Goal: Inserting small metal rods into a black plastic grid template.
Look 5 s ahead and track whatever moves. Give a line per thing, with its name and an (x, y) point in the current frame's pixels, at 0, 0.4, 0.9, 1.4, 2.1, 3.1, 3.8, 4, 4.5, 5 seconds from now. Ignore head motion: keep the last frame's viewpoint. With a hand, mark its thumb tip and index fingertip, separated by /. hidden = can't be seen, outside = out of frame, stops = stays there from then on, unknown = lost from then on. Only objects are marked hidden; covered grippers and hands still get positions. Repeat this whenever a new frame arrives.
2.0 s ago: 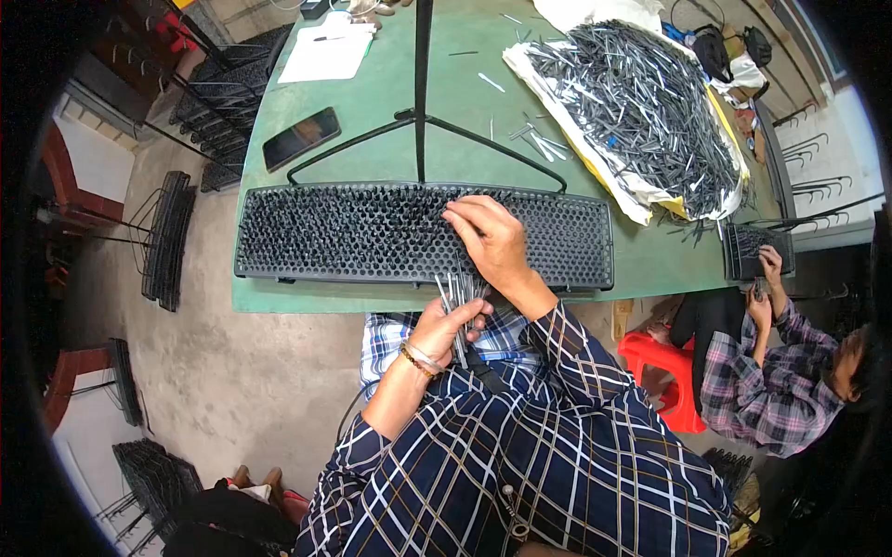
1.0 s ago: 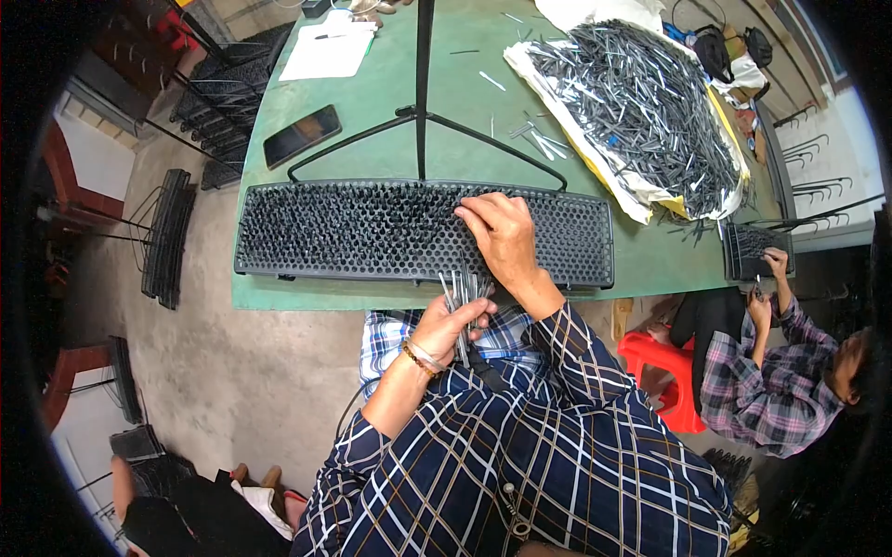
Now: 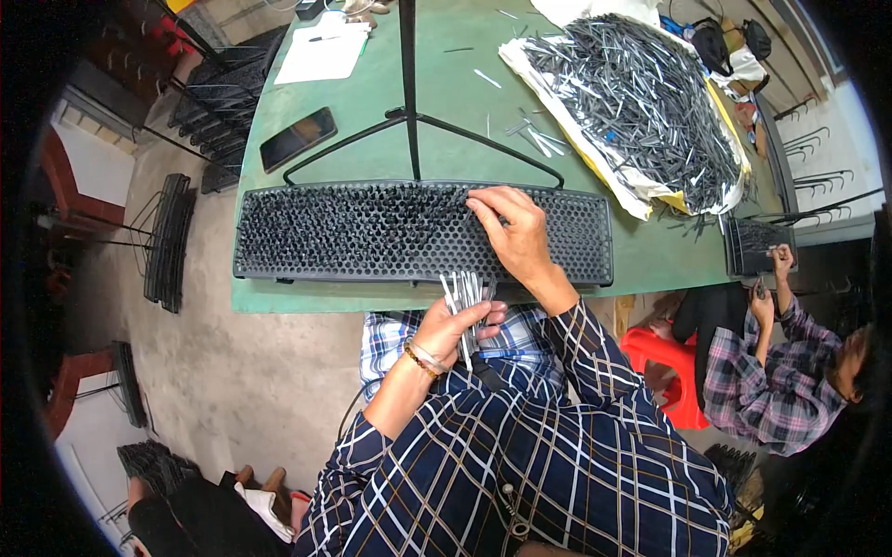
left hand: (486, 304)/(491, 295) (485, 306)/(490, 297) (480, 301)/(484, 295) (475, 291)/(480, 281) (481, 298)/(487, 290) (482, 302)/(490, 291) (483, 301)/(493, 291) (480, 297)/(490, 288) (478, 293)/(488, 283) (472, 291)/(483, 287)
right hand: (478, 205)/(478, 196) (473, 216)/(472, 205) (467, 226)/(475, 215) (490, 234)/(487, 229) (487, 210)/(487, 200) (484, 221)/(485, 211) (479, 222)/(477, 211) (479, 226)/(478, 215) (474, 239)/(472, 240) (456, 208)/(456, 200)

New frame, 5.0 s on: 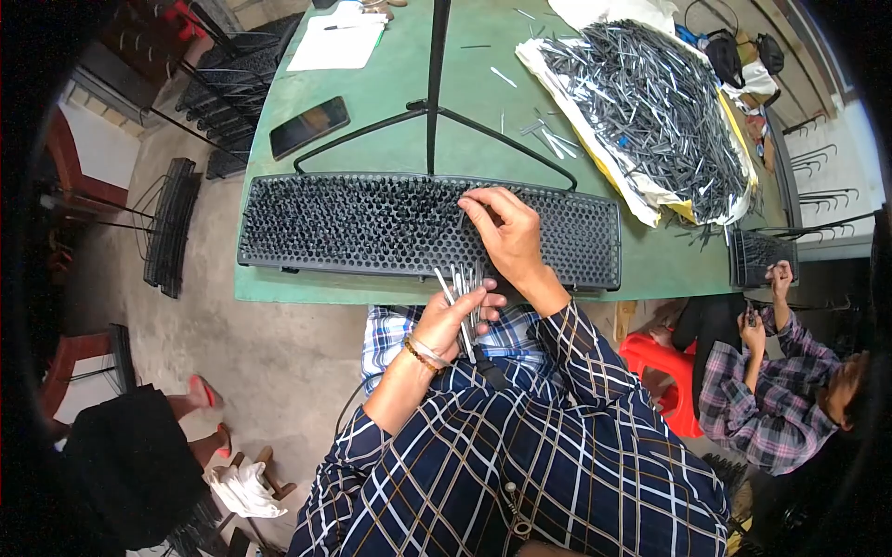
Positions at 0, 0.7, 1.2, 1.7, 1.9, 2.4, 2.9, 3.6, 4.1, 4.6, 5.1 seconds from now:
right hand: (470, 205)/(471, 196) (463, 214)/(471, 207) (461, 217)/(468, 209) (478, 219)/(482, 207) (479, 250)/(482, 247) (491, 206)/(491, 198) (473, 222)/(479, 211) (488, 262)/(486, 258) (467, 213)/(467, 202) (463, 219)/(462, 204) (461, 230)/(457, 214)

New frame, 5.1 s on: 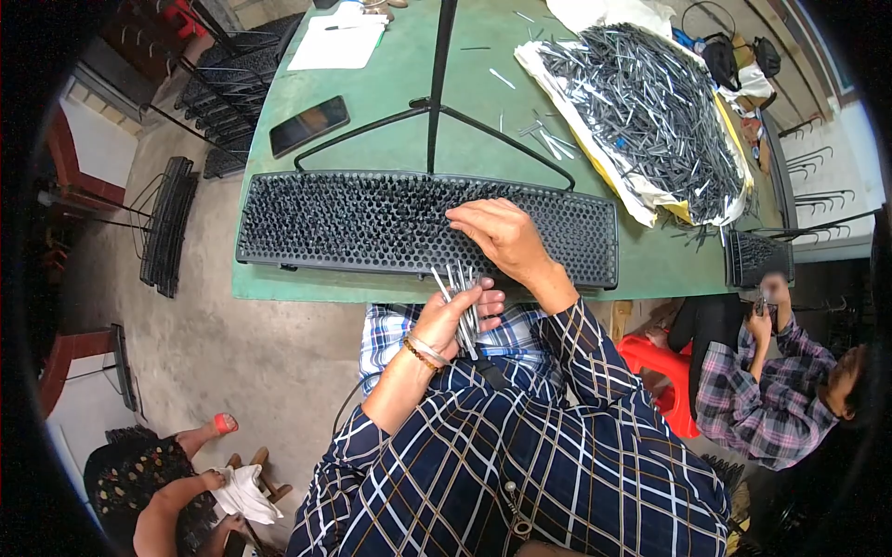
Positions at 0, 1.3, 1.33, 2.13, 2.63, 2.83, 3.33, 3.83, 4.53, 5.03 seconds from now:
bundle of small metal rods: (461, 294) (468, 297) (468, 297) (467, 299) (466, 300) (468, 299) (468, 300) (468, 300) (470, 304) (471, 309)
small metal rod: hidden hidden hidden hidden (482, 253) (490, 217) hidden hidden hidden hidden
left hand: (479, 287)/(491, 284) (481, 289)/(494, 286) (481, 289)/(494, 287) (485, 292)/(496, 291) (488, 292)/(498, 287) (488, 290)/(499, 286) (486, 292)/(497, 289) (486, 294)/(497, 289) (491, 297)/(504, 295) (496, 304)/(505, 301)
right hand: (461, 228)/(457, 212) (481, 217)/(481, 209) (478, 219)/(479, 211) (468, 230)/(475, 217) (488, 227)/(484, 230) (501, 202)/(498, 198) (497, 207)/(499, 200) (491, 217)/(492, 204) (472, 267)/(471, 261) (485, 236)/(480, 238)

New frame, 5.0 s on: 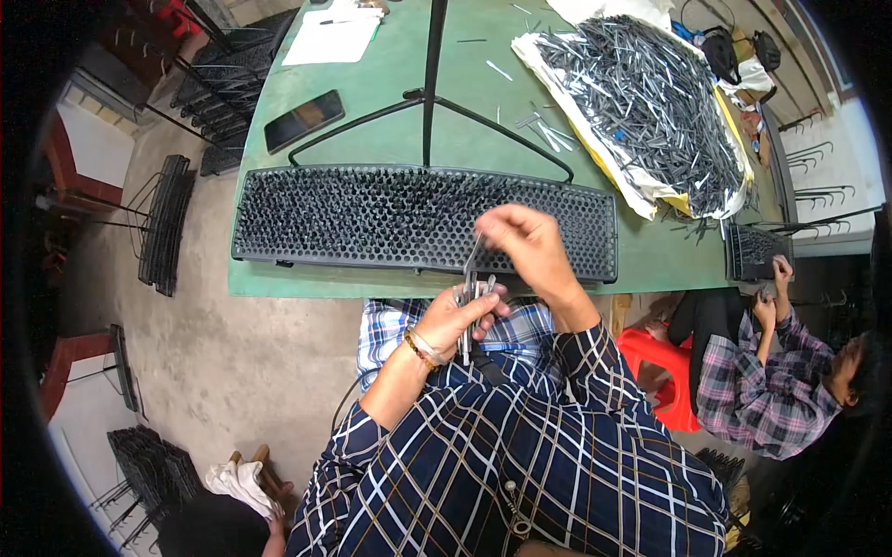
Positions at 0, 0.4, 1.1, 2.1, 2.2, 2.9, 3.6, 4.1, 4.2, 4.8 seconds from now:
bundle of small metal rods: (470, 304) (467, 299) (466, 295) (453, 294) (454, 294) (459, 297) (463, 296) (466, 306) (465, 331) (465, 358)
left hand: (495, 298)/(504, 295) (485, 290)/(495, 286) (481, 286)/(492, 284) (470, 281)/(482, 276) (471, 282)/(483, 277) (473, 284)/(487, 282) (482, 284)/(494, 281) (481, 302)/(493, 300) (485, 325)/(494, 322) (482, 372)/(492, 355)
right hand: (484, 229)/(479, 231) (486, 207)/(489, 199) (481, 218)/(486, 211) (456, 214)/(457, 202) (454, 215)/(455, 203) (449, 222)/(451, 210) (483, 209)/(480, 209) (473, 213)/(474, 207) (471, 216)/(473, 209) (465, 219)/(471, 212)

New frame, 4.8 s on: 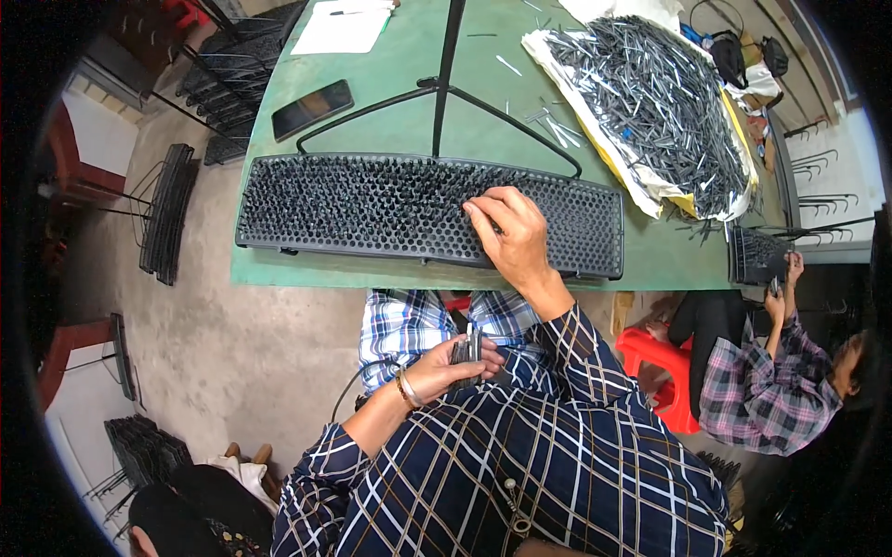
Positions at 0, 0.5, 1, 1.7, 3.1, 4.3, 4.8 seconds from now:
bundle of small metal rods: (468, 351) (450, 326) (453, 302) (457, 293) (449, 282) stops
left hand: (485, 365)/(495, 348) (460, 315)/(471, 308) (472, 302)/(481, 300) (475, 291)/(485, 282) (469, 282)/(476, 276) (458, 280)/(470, 272) (459, 278)/(472, 276)
right hand: (472, 211)/(478, 204) (476, 215)/(479, 206) (472, 276)/(472, 272) (499, 213)/(499, 204) (469, 255)/(470, 248) (456, 258)/(459, 250) (472, 217)/(470, 209)

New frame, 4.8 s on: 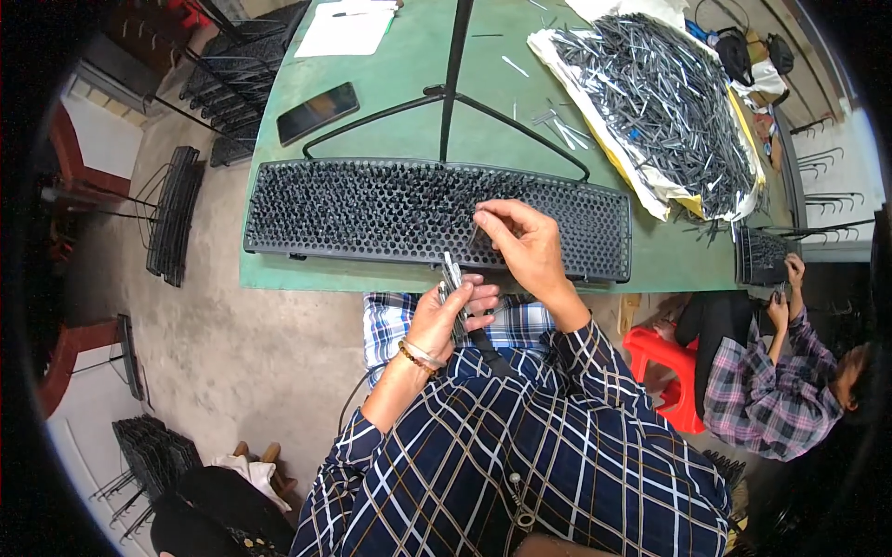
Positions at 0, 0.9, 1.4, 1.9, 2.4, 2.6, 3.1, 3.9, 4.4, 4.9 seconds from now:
right hand: (480, 222)/(478, 215) (484, 219)/(486, 207) (468, 229)/(470, 217) (470, 233)/(474, 220) (471, 229)/(474, 216) (477, 231)/(479, 219) (479, 227)/(475, 222) (442, 239)/(444, 228) (462, 265)/(463, 267) (474, 226)/(473, 227)

